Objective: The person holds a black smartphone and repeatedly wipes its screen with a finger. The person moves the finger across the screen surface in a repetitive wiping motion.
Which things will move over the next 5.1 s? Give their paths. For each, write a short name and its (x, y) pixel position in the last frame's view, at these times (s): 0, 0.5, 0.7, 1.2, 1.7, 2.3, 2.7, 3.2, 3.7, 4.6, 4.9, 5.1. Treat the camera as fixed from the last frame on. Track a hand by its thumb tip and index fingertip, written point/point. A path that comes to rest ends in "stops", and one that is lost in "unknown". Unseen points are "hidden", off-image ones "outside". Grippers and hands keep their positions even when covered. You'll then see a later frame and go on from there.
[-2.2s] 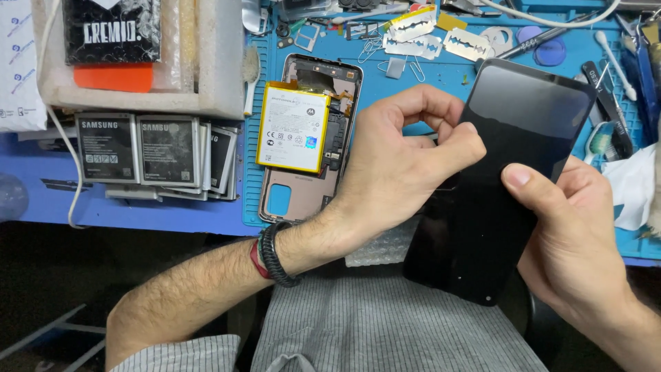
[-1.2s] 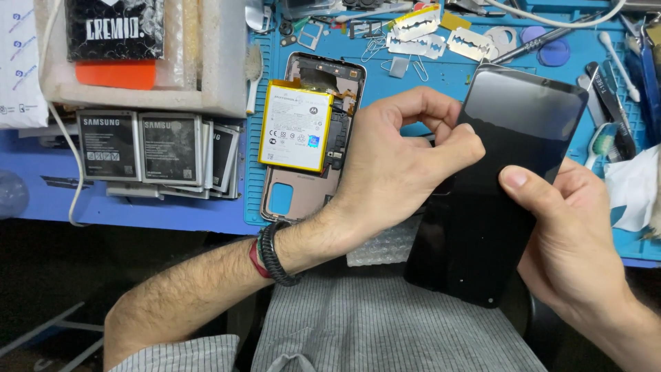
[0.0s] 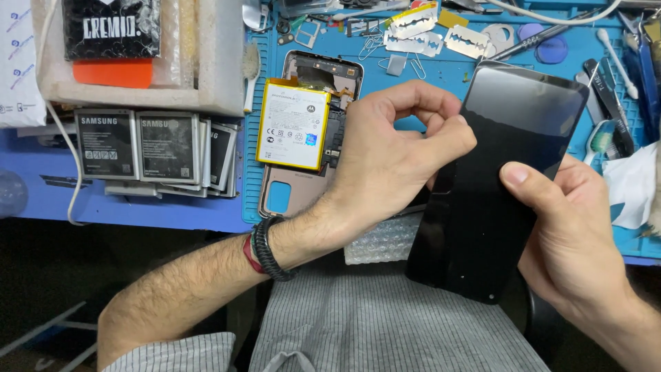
left hand: (466, 130)/(462, 125) (464, 115)/(464, 113) (463, 119)/(461, 118) (461, 123)/(458, 122) (468, 118)/(463, 115) (478, 113)/(468, 118) (472, 124)/(466, 125) (483, 123)/(473, 129) (473, 130)/(471, 133) (477, 133)/(472, 139) (488, 126)/(478, 144) (480, 130)/(471, 145)

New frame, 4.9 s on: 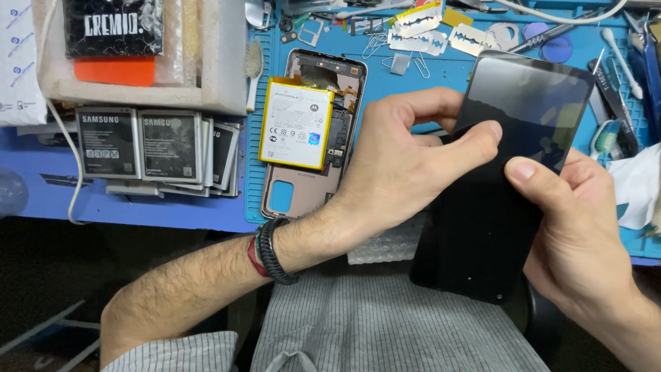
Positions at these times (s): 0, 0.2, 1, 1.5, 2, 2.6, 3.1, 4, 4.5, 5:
black smartphone screen: (502, 178) (500, 179) (501, 178) (495, 181) (510, 172) (524, 184) stops
left hand: (494, 126)/(484, 144) (486, 131)/(477, 145) (498, 130)/(493, 145) (493, 137)/(498, 133) (494, 149)/(482, 142) (503, 166)/(488, 160) (516, 165)/(498, 156) (510, 167)/(490, 163) stops
right hand: (512, 165)/(504, 145) (507, 167)/(495, 143) (511, 164)/(502, 141) (503, 169)/(496, 145) (523, 154)/(509, 147) (528, 140)/(522, 160) (534, 137)/(538, 160) (550, 134)/(546, 149) (536, 140)/(556, 170) (538, 136)/(566, 162)

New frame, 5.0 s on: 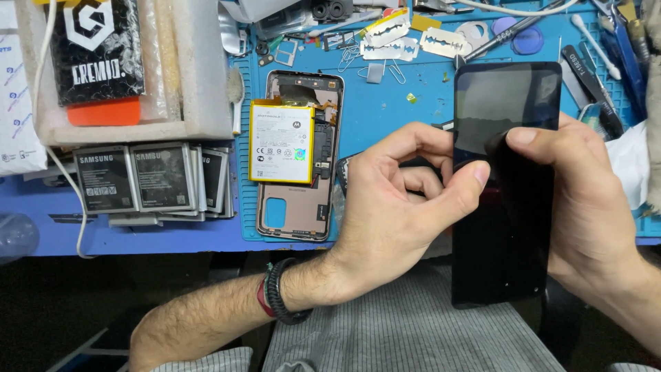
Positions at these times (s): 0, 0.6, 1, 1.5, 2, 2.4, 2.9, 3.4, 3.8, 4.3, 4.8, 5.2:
black smartphone screen: (503, 183) (504, 181) (502, 181) (498, 182) (492, 181) (492, 184) (490, 180) (488, 178) (489, 180) stops
left hand: (482, 169)/(463, 161) (483, 168)/(468, 163) (480, 167)/(464, 167) (477, 169)/(464, 163) (470, 166)/(455, 166) (469, 169)/(448, 166) (468, 166)/(453, 163) (467, 167)/(448, 168) (466, 166)/(445, 166) (466, 166)/(446, 161) stops
right hand: (514, 132)/(544, 155) (523, 131)/(535, 150) (527, 133)/(534, 148) (528, 130)/(507, 130) (529, 128)/(495, 123) (537, 129)/(529, 137) (547, 125)/(555, 153) (537, 122)/(542, 149) (540, 125)/(544, 136) (545, 119)/(547, 131) stops

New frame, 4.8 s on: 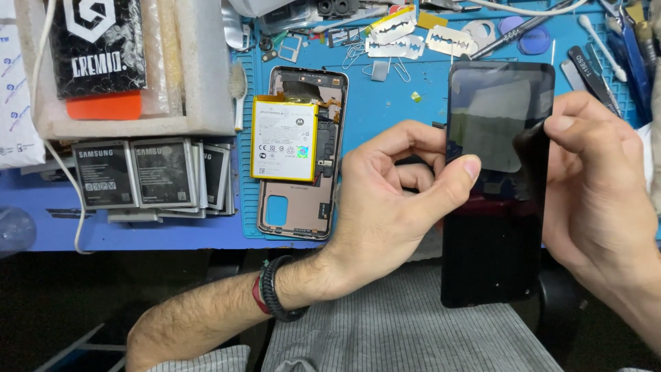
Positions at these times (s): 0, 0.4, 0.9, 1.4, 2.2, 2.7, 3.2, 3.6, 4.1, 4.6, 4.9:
black smartphone screen: (496, 183) (498, 184) (499, 185) (501, 185) (507, 184) (514, 185) (517, 186) (518, 188) (508, 174) (500, 176) (501, 182)
left hand: (474, 164)/(454, 159) (474, 166)/(457, 160) (478, 167)/(460, 164) (479, 167)/(465, 161) (487, 167)/(479, 158) (492, 168)/(480, 165) (500, 171)/(486, 170) (499, 174)/(485, 173) (487, 157)/(471, 154) (459, 138)/(460, 128) (454, 124)/(456, 121)
right hand: (552, 120)/(551, 132) (553, 122)/(554, 136) (560, 121)/(563, 133) (554, 121)/(549, 137) (542, 124)/(515, 119) (539, 128)/(516, 128) (528, 129)/(514, 124) (523, 132)/(511, 138) (522, 143)/(500, 145) (509, 165)/(493, 151) (508, 175)/(494, 154)

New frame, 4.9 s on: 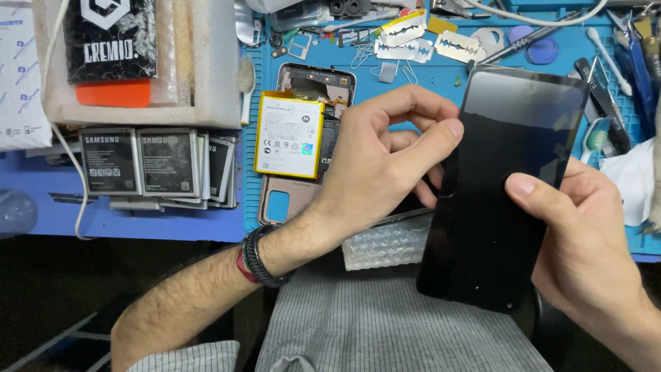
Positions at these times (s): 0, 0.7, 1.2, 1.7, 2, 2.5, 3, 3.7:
black smartphone screen: (502, 187) (488, 200) (486, 201) (489, 200) (488, 200) (494, 194) (490, 196) (492, 189)
left hand: (459, 126)/(461, 124) (444, 142)/(444, 140) (445, 143)/(443, 141) (450, 142)/(443, 140) (452, 143)/(442, 140) (456, 130)/(455, 134) (455, 135)/(449, 134) (459, 127)/(456, 130)
right hand: (509, 182)/(497, 160) (493, 195)/(484, 162) (493, 197)/(479, 171) (495, 195)/(484, 166) (494, 194)/(485, 161) (498, 186)/(486, 154) (493, 189)/(483, 160) (494, 183)/(481, 147)

